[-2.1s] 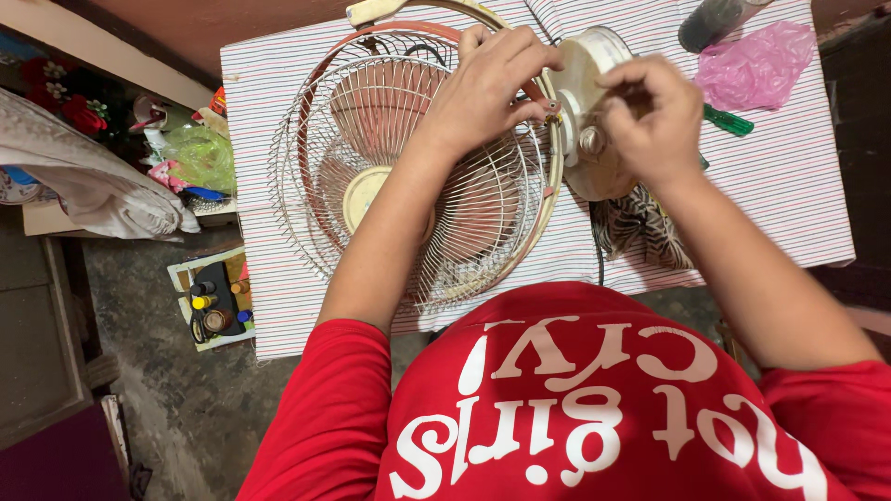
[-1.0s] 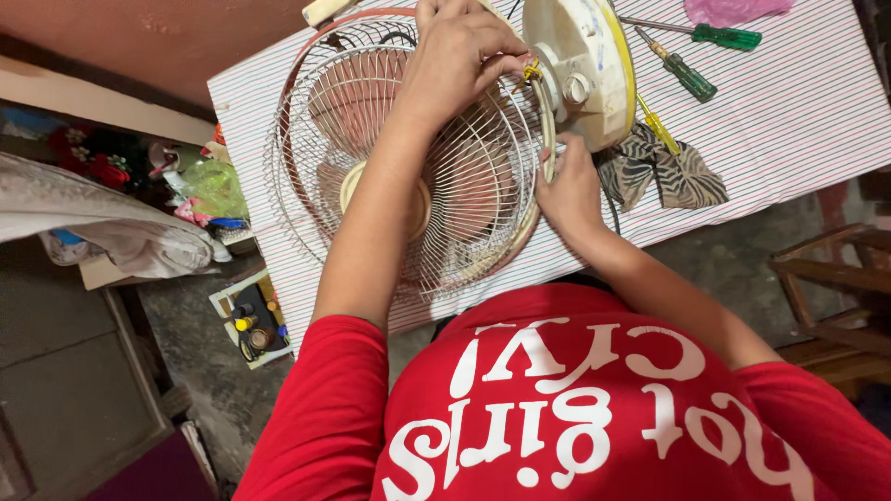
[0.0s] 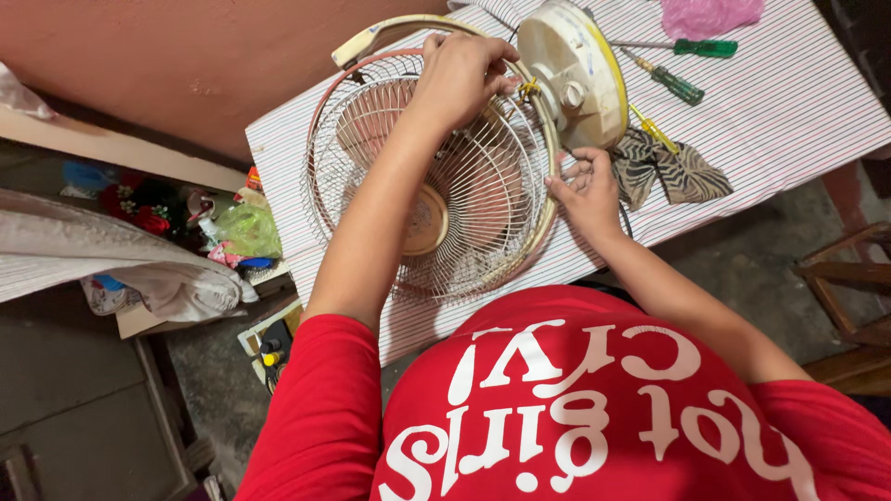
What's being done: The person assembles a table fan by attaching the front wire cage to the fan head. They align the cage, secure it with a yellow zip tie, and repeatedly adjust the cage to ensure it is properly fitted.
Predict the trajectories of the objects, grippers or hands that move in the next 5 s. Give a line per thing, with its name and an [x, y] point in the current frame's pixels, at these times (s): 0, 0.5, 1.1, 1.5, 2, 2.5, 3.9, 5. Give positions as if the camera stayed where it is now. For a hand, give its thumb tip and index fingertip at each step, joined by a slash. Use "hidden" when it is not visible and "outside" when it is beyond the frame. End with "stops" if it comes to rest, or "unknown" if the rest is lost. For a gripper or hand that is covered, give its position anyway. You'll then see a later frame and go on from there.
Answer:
front wire fan cage: [423, 189] [427, 194] [412, 189] [392, 201] [388, 192] [393, 191] [390, 186] [398, 182]
cream table fan with pink blades: [480, 150] [486, 155] [469, 144] [441, 153] [439, 153] [442, 153] [441, 151] [452, 147]
left hand: [516, 85]/[513, 60] [518, 88]/[516, 58] [313, 99]/[299, 78] [309, 258]/[316, 258] [314, 252]/[335, 239] [320, 247]/[336, 248] [329, 239]/[343, 237] [333, 235]/[341, 243]
right hand: [549, 182]/[576, 157] [555, 168]/[570, 148] [551, 151]/[563, 125] [453, 192]/[458, 144] [434, 173]/[450, 105] [441, 162]/[452, 100] [446, 144]/[458, 104] [479, 89]/[478, 81]

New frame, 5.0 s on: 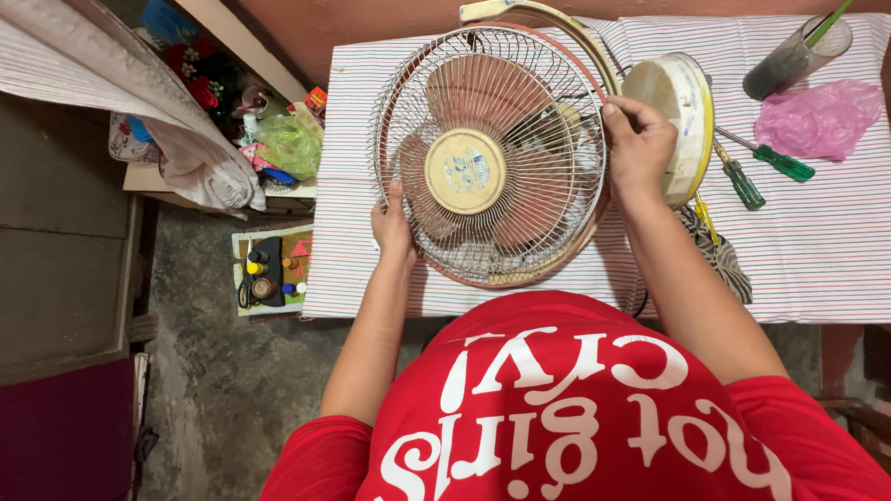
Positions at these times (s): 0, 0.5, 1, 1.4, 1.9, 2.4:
left hand: [395, 181]/[391, 192] [396, 179]/[388, 193] [382, 180]/[397, 186] [375, 184]/[397, 185] [375, 118]/[395, 129] [377, 124]/[386, 125]
right hand: [607, 108]/[608, 100] [603, 106]/[604, 112] [603, 97]/[603, 88] [559, 116]/[606, 96] [560, 120]/[598, 102] [575, 119]/[605, 102]

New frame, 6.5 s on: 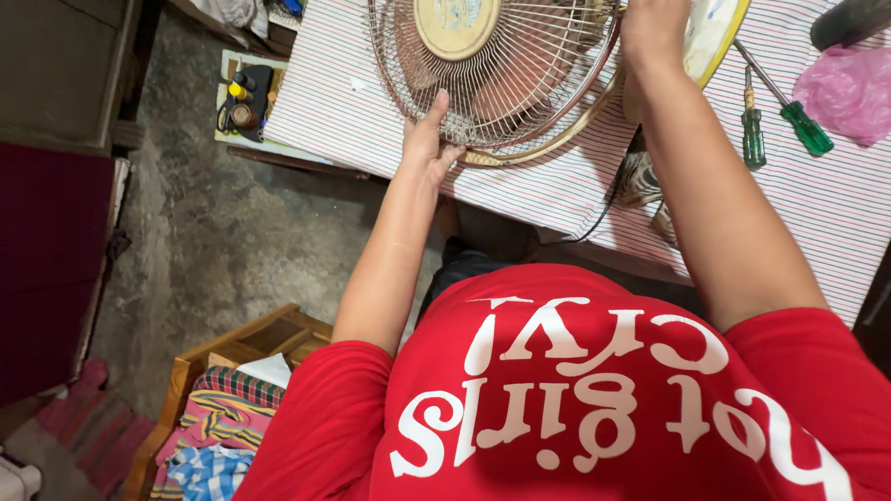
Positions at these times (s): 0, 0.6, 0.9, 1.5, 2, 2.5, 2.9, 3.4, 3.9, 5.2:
front wire fan cage: [476, 49] [488, 42] [489, 39] [489, 40] [487, 45] [487, 44] [488, 43] [499, 30] [521, 32] [517, 44]
cream table fan with pink blades: [550, 49] [568, 53] [569, 52] [566, 55] [563, 57] [564, 56] [563, 56] [579, 43] [608, 31] [605, 41]
left hand: [446, 93]/[426, 92] [452, 109]/[453, 115] [451, 109]/[450, 119] [451, 111]/[449, 120] [450, 112]/[448, 119] [450, 111]/[449, 120] [450, 112]/[447, 130] [461, 118]/[432, 139] outside [675, 7]/[679, 3]
right hand: outside [594, 93]/[605, 79] [596, 96]/[607, 82] [596, 95]/[605, 81] [596, 91]/[606, 79] [598, 86]/[613, 76] [613, 70]/[634, 50] [639, 52]/[644, 43] [657, 57]/[666, 46] [665, 75]/[672, 59]

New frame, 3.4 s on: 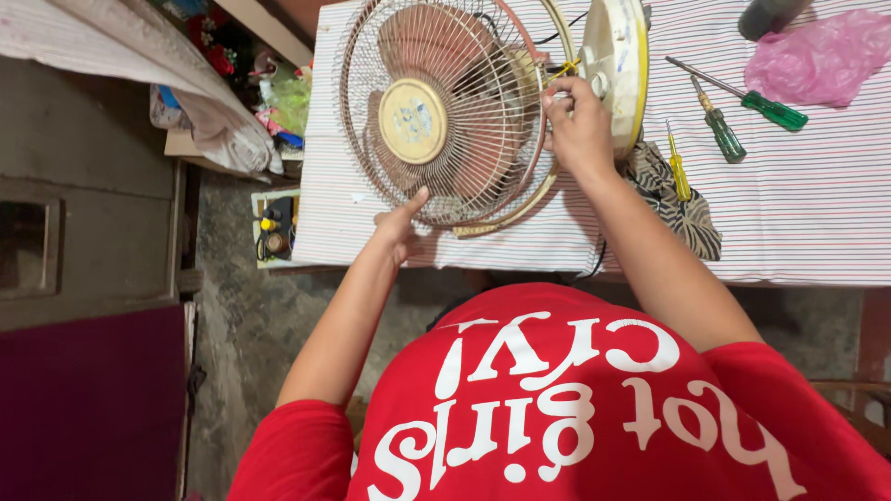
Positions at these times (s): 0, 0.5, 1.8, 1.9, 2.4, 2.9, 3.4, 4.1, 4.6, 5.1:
front wire fan cage: [432, 116] [437, 121] [442, 126] [440, 127] [442, 126] [440, 129] stops
left hand: [426, 190]/[413, 211] [502, 51]/[510, 6] [556, 62]/[561, 56] [559, 62]/[560, 56] [564, 57]/[562, 56] [557, 65]/[561, 60] [559, 68]/[562, 64] [552, 75]/[561, 70] stops
right hand: [546, 101]/[549, 91] [559, 102]/[565, 90] [573, 113]/[576, 97] [574, 112]/[577, 97] [576, 114]/[579, 98] [574, 114]/[577, 98] [572, 112]/[578, 97] [570, 113]/[576, 100] [570, 116]/[576, 104] [571, 116]/[580, 118]

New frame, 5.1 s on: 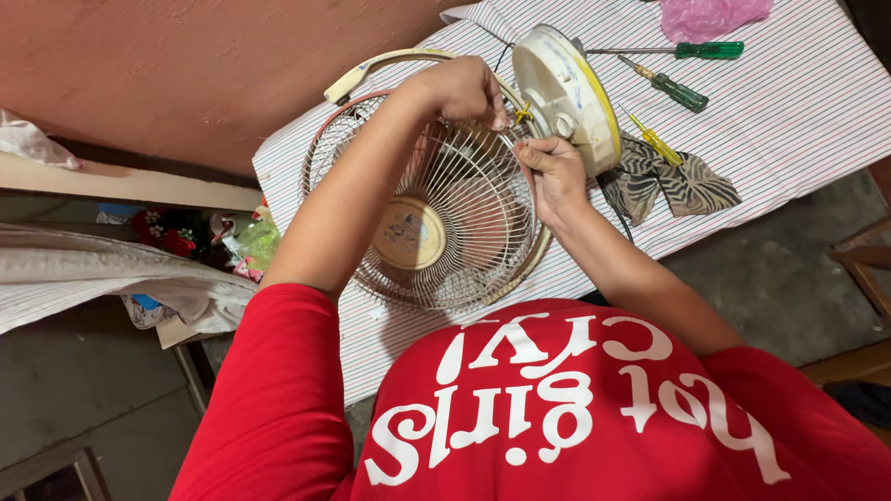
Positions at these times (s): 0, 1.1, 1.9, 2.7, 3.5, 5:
left hand: [491, 127]/[500, 121] [495, 124]/[502, 118] [498, 113]/[502, 110] [502, 98]/[498, 92] [290, 229]/[296, 228] [333, 233]/[325, 230]
right hand: [525, 148]/[534, 145] [523, 143]/[525, 138] [533, 141]/[542, 140] [531, 142]/[536, 135] [523, 135]/[521, 118] [491, 141]/[495, 123]

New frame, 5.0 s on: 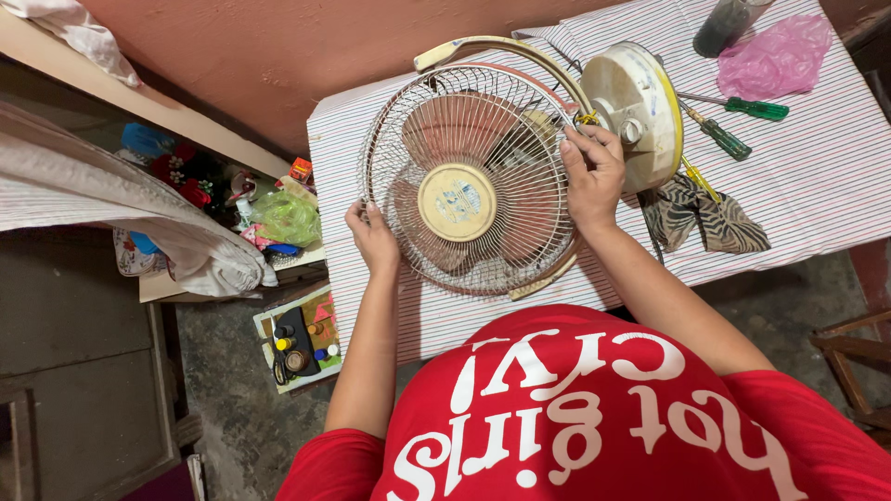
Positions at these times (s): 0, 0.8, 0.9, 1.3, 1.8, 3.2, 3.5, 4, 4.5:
front wire fan cage: [465, 188] [466, 183] [468, 179] [473, 146] [473, 132] [481, 139] stops
cream table fan with pink blades: [526, 156] [527, 153] [529, 149] [534, 128] [532, 120] [532, 115] [527, 119] stops
left hand: [371, 206]/[360, 203] [374, 196]/[388, 194] [374, 192]/[393, 192] [375, 154]/[388, 168] [369, 130]/[375, 145] [367, 177]/[381, 170] [372, 170]/[376, 167] stops
right hand: [562, 145]/[568, 129] [560, 141]/[582, 116] [562, 135]/[584, 110] [554, 78]/[573, 64] [570, 61]/[573, 56] [560, 81]/[576, 55] [564, 96]/[578, 68] [560, 97]/[573, 67] [558, 100]/[574, 68]

